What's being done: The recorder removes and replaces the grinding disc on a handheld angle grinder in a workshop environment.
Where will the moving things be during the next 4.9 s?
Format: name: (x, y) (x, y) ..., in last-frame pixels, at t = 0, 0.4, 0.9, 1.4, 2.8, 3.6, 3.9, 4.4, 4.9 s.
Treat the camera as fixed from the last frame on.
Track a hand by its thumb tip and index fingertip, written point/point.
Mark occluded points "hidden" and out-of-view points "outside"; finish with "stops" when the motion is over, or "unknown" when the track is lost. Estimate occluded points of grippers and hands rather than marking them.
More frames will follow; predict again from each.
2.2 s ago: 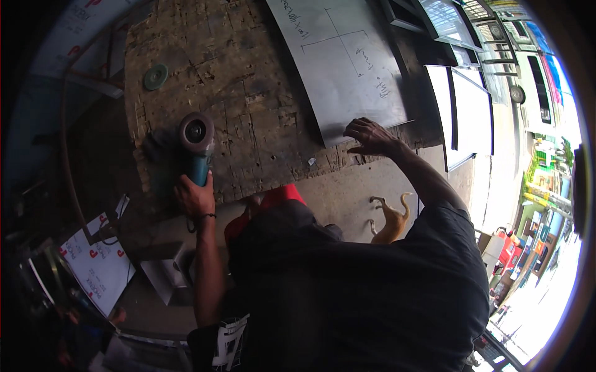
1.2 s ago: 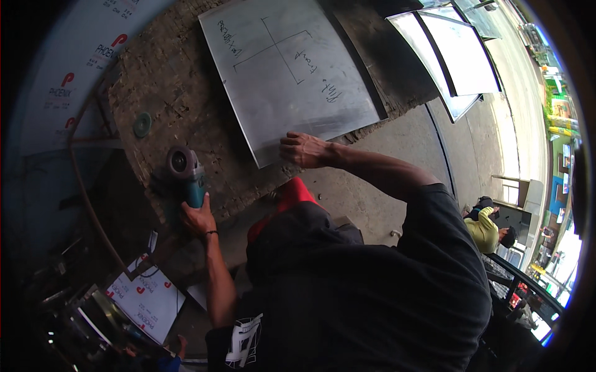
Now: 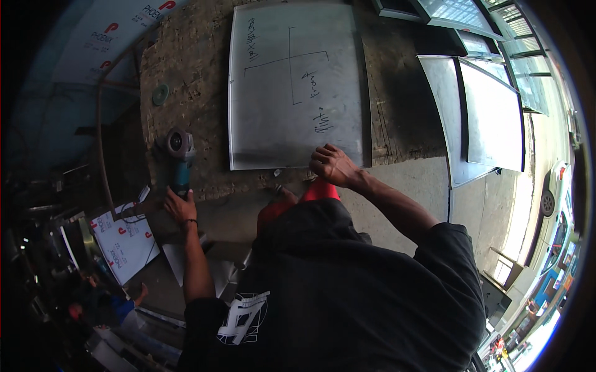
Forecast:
left hand: (188, 189)/(167, 185) (205, 203)/(186, 202) (215, 219)/(200, 220) (222, 225)/(209, 225) (256, 270)/(252, 271) (265, 283)/(262, 284) (257, 277)/(255, 278) (187, 249)/(189, 249) (128, 215)/(126, 214)
right hand: (318, 167)/(317, 163) (363, 98)/(371, 100) (371, 98)/(373, 98) (371, 99)/(373, 99) (364, 27)/(367, 24) outside outside (207, 46)/(209, 45) (261, 187)/(257, 187)

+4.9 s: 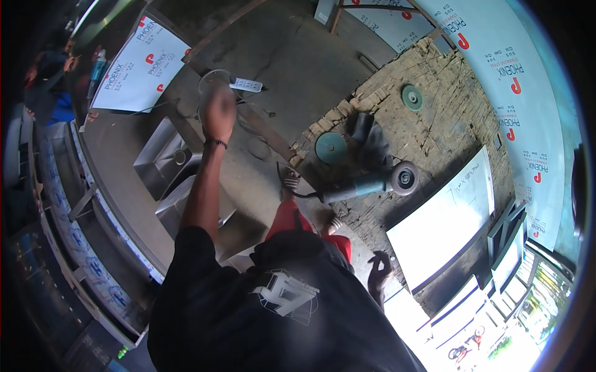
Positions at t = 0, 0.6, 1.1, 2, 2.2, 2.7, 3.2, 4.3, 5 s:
teal angle grinder: (372, 184) (372, 184) (372, 184) (372, 184) (372, 184) (380, 187) (367, 177) (377, 202) (381, 194)
black power plug with cord: hidden hidden hidden (186, 87) (158, 86) (216, 107) (306, 154) (226, 59) (265, 115)
left hand: (230, 94)/(228, 90) (262, 98)/(263, 97) (226, 103)/(221, 109) (185, 97)/(194, 97) (158, 98)/(164, 98) (215, 112)/(218, 101) (299, 182)/(301, 172) (226, 64)/(227, 62) (264, 118)/(258, 122)
right hand: (377, 254)/(376, 251) (377, 246)/(377, 241) (326, 199)/(309, 198) (301, 161)/(317, 156) (361, 179)/(381, 198) (362, 177)/(372, 193) (359, 172)/(357, 161) (380, 209)/(384, 183) (371, 177)/(384, 202)

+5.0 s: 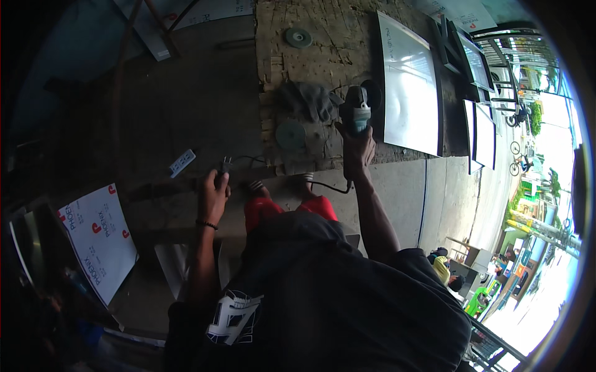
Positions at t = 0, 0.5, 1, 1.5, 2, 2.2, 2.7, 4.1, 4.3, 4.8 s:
teal angle grinder: (356, 126) (355, 121) (346, 121) (341, 118) (353, 108) (344, 108) stops
black power plug with cord: (223, 168) (274, 96) (276, 85) (262, 92) (252, 77) (172, 123) hidden (199, 133) (216, 138) (261, 147)
white power strip: (183, 162) (183, 162) (183, 162) (183, 162) (183, 162) (183, 162) (183, 162) (212, 141) (230, 147) (274, 158)
crumpled grey rag: (309, 100) (309, 100) (309, 105) (292, 105) (305, 59) stops
left hand: (225, 171)/(225, 178) (285, 106)/(290, 95) (298, 91)/(288, 78) (284, 94)/(272, 89) (258, 84)/(257, 79) (176, 125)/(177, 120) (181, 149)/(182, 152) (205, 152)/(200, 135) (225, 156)/(219, 140) (268, 166)/(263, 149)
right hand: (337, 123)/(361, 127) (340, 122)/(362, 127) (334, 130)/(354, 130) (329, 138)/(341, 132) (334, 122)/(352, 120) (331, 121)/(352, 122) (331, 121)/(352, 119) (328, 119)/(349, 123) stops

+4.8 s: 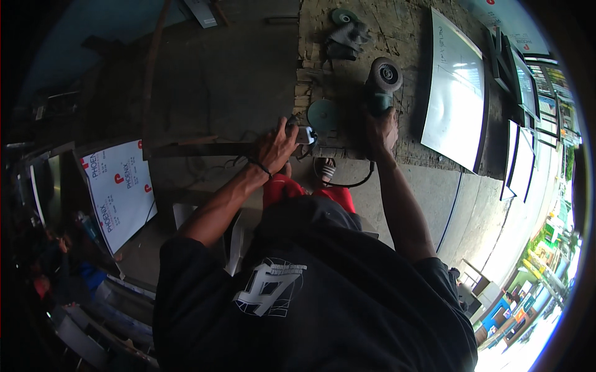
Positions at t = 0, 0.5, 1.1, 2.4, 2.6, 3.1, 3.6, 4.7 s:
black power plug with cord: (292, 123) (275, 120) (274, 131) (280, 149) (282, 147) (274, 143) (268, 142) (233, 173)
white power strip: (301, 135) (296, 133) (291, 137) (286, 143) (287, 143) (286, 138) (280, 136) (261, 176)
left hand: (296, 143)/(293, 125) (283, 125)/(286, 119) (284, 135)/(286, 132) (292, 148)/(284, 151) (294, 148)/(286, 151) (295, 141)/(286, 144) (287, 144)/(282, 141) (248, 183)/(240, 176)
right hand: (365, 105)/(385, 112) (365, 103)/(385, 109) (365, 103)/(386, 110) (365, 103)/(386, 108) (365, 103)/(386, 106) (363, 125)/(396, 113) (300, 145)/(298, 130) (275, 190)/(257, 159)

